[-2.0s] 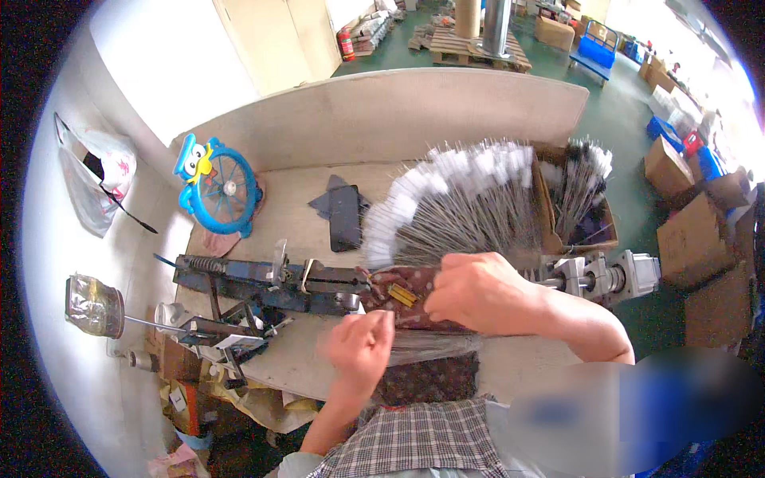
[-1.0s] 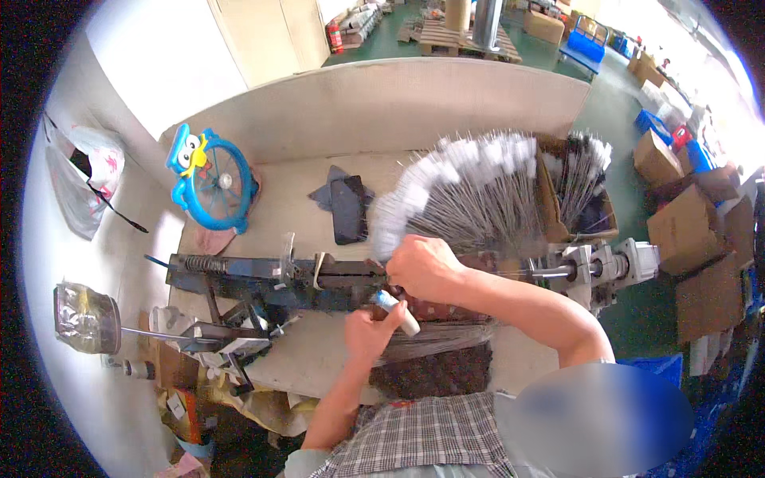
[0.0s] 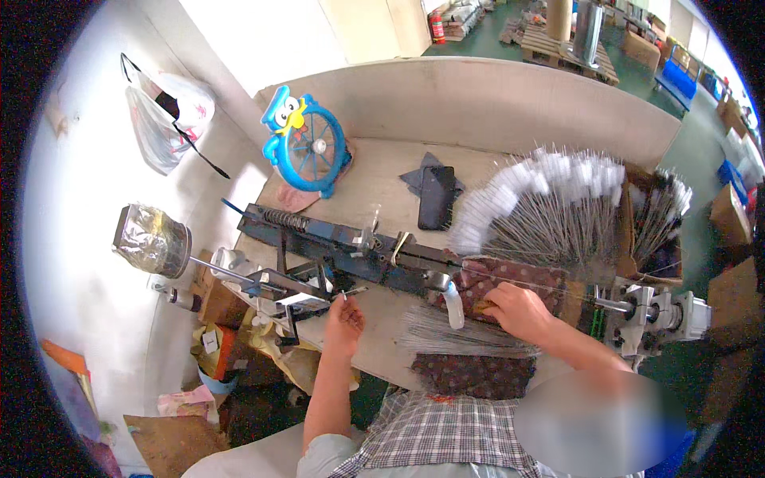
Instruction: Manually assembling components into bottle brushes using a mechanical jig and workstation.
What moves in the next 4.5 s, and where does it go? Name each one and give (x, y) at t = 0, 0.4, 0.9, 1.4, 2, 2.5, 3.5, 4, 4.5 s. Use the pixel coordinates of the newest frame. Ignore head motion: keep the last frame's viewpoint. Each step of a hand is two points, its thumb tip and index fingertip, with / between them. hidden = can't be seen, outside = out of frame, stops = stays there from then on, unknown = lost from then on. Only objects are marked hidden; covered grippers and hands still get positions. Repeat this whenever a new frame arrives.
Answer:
small yellow comb tool: (483, 307) (496, 311) (525, 298) (482, 271) hidden hidden hidden hidden hidden
white bristle tuft: (343, 296) (381, 301) (511, 280) (466, 272) (467, 272) (472, 271) stops
left hand: (340, 297)/(349, 302) (378, 305)/(381, 306) (510, 287)/(514, 291) (469, 278)/(475, 287) (448, 273)/(470, 272) (471, 279)/(473, 276) (464, 278)/(472, 279) (469, 281)/(472, 279) (470, 280)/(473, 276)
right hand: (486, 315)/(489, 303) (510, 317)/(505, 302) (537, 301)/(535, 289) (492, 276)/(493, 268) (470, 289)/(476, 265) (493, 290)/(491, 277) (484, 290)/(482, 269) (491, 290)/(491, 273) (491, 289)/(491, 271)

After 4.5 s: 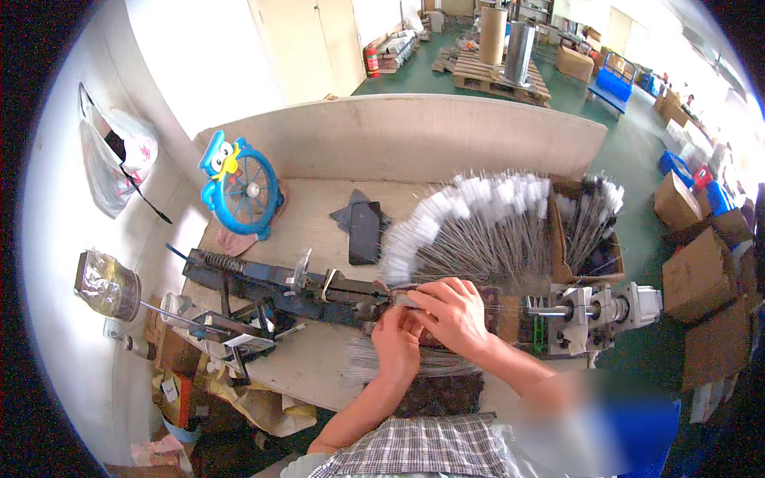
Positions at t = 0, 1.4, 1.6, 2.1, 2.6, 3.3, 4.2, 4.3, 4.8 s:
white clamp lever handle: (401, 331) (401, 331) (401, 331) (401, 336) (343, 321) (343, 321) (398, 333) (402, 330) (381, 326)
wire-stem bottle brush: (503, 308) (503, 308) (503, 308) (503, 308) (503, 308) (459, 316) hidden hidden hidden
wire-stem bottle brush: hidden hidden hidden (464, 356) (541, 278) (445, 304) (481, 311) (484, 309) (465, 308)
left hand: (401, 308)/(403, 304) (217, 368)/(224, 366) (214, 370)/(223, 367) (387, 338)/(389, 330) (403, 345)/(422, 361) (445, 332)/(449, 316) (397, 327)/(390, 337) (395, 323)/(396, 327) (384, 341)/(373, 336)
right hand: (420, 314)/(417, 297) (484, 354)/(490, 350) (490, 351)/(494, 346) (516, 365)/(511, 354) (579, 329)/(573, 312) (500, 314)/(503, 308) (396, 304)/(401, 302) (400, 306)/(405, 304) (418, 324)/(407, 307)

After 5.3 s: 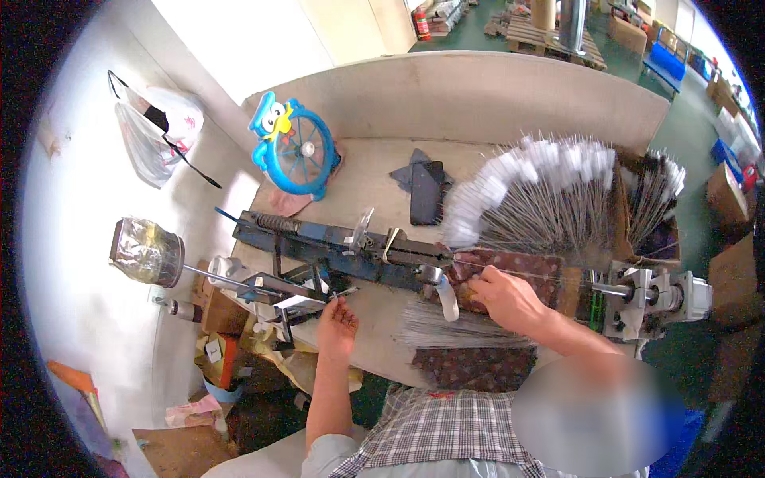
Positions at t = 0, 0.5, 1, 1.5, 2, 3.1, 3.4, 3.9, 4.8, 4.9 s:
small yellow comb tool: (475, 290) (507, 261) (525, 288) (479, 263) hidden hidden hidden hidden (475, 279) (475, 279)
white bristle tuft: (332, 296) (479, 277) (513, 269) (466, 263) (461, 263) (472, 264) (469, 261) (467, 261) hidden hidden
left hand: (331, 299)/(340, 303) (476, 285)/(484, 288) (507, 275)/(512, 277) (462, 270)/(470, 275) (445, 268)/(461, 266) (470, 271)/(470, 268) (467, 270)/(468, 268) (469, 271)/(469, 269) (442, 280)/(462, 274) (448, 299)/(454, 285)
right hand: (477, 299)/(476, 293) (525, 263)/(519, 252) (540, 286)/(536, 275) (486, 265)/(487, 258) (469, 276)/(472, 255) (490, 281)/(490, 260) (490, 283)/(489, 264) (486, 279)/(484, 262) (521, 296)/(518, 283) (524, 317)/(522, 304)

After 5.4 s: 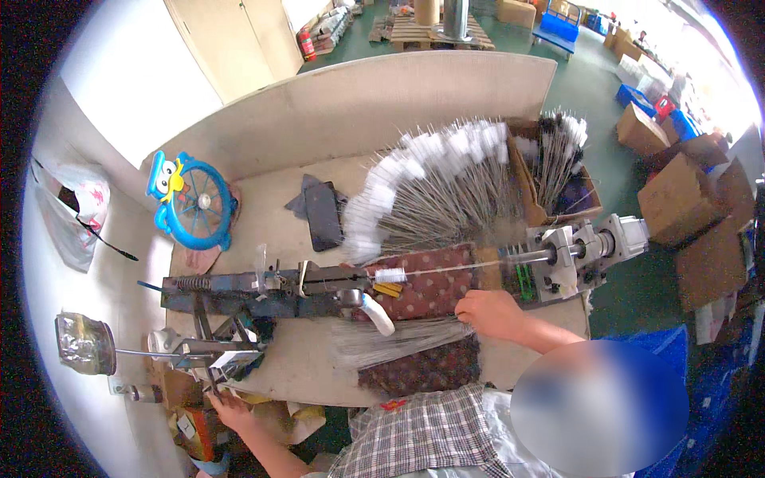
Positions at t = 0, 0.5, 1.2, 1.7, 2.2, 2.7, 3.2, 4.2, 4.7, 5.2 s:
small yellow comb tool: (387, 289) (387, 289) (387, 289) (387, 289) (385, 290) (382, 291) (380, 292) (409, 301) (425, 269) (378, 263)
wire-stem bottle brush: (430, 270) (430, 270) (430, 270) (468, 244) hidden hidden hidden hidden hidden hidden
wire-stem bottle brush: hidden hidden (499, 196) (478, 249) (459, 266) (462, 265) (482, 264) stops
white bristle tuft: hidden hidden hidden hidden hidden hidden hidden (271, 342) (409, 274) (374, 274)
left hand: (208, 393)/(215, 388) (332, 337)/(338, 329) (397, 351)/(416, 368) (452, 254)/(453, 243) (369, 333)/(366, 324) (378, 306)/(373, 322) (385, 314)/(375, 315) (273, 345)/(279, 347) (410, 281)/(415, 282) (372, 283)/(380, 284)
right hand: (463, 319)/(461, 316) (480, 326)/(469, 316) (560, 243)/(549, 226) (491, 250)/(492, 247) (376, 280)/(379, 277) (369, 282)/(375, 279) (397, 304)/(387, 295) (427, 295)/(411, 286) (437, 270)/(429, 259) (389, 266)/(391, 260)

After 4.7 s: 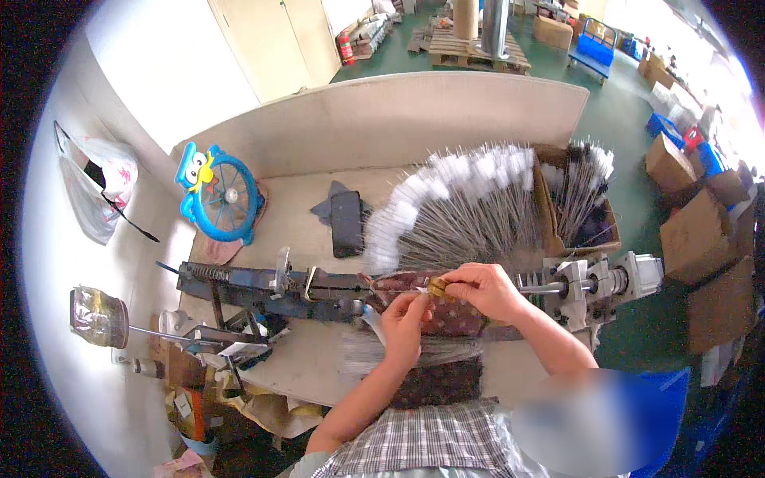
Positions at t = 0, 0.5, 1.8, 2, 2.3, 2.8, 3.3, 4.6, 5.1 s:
small yellow comb tool: (439, 288) (395, 277) hidden hidden hidden hidden hidden (404, 301) (404, 301)
white bristle tuft: (423, 290) (390, 287) (386, 290) (390, 290) (391, 290) (391, 290) (389, 288) hidden hidden
left hand: (423, 298)/(428, 299) (387, 295)/(394, 298) (391, 299)/(389, 301) (388, 298)/(390, 297) (382, 296)/(391, 293) (380, 299)/(391, 295) (396, 296)/(394, 290) (246, 366)/(255, 369) (243, 374)/(249, 369)
right hand: (450, 291)/(444, 279) (405, 281)/(408, 275) (407, 306)/(400, 289) (408, 304)/(401, 286) (403, 304)/(398, 288) (402, 302)/(397, 280) (412, 299)/(406, 285) (461, 341)/(460, 335) (465, 336)/(469, 334)

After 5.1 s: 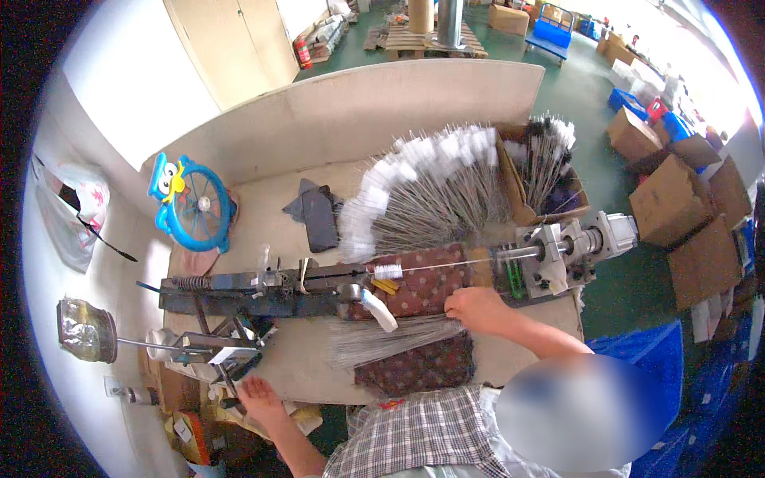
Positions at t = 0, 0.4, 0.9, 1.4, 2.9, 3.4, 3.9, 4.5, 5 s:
small yellow comb tool: (385, 286) (385, 286) (385, 286) (385, 286) (382, 283) (391, 302) (406, 306) (419, 281) (383, 279)
white clamp lever handle: (379, 311) (376, 314) (303, 314) (303, 314) (370, 309) (361, 309) (361, 309) (361, 309) hidden
wire-stem bottle brush: (430, 266) (430, 266) (430, 266) (479, 258) hidden hidden hidden hidden hidden
folded metal wire stem: hidden hidden hidden (472, 197) (391, 259) stops
white bristle tuft: hidden hidden hidden hidden hidden hidden (267, 344) (403, 271) (372, 277)
left hand: (237, 386)/(242, 381) (373, 314)/(375, 303) (331, 333)/(359, 342) (479, 273)/(474, 262) (368, 299)/(374, 300) (299, 330)/(305, 331) (264, 349)/(269, 351) (401, 280)/(405, 279) (369, 285)/(384, 290)
right hand: (450, 315)/(453, 312) (467, 315)/(460, 311) (463, 325)/(456, 314) (524, 244)/(512, 231) (402, 287)/(399, 283) (393, 308)/(393, 304) (415, 304)/(407, 295) (433, 279)/(430, 267) (385, 273)/(384, 267)

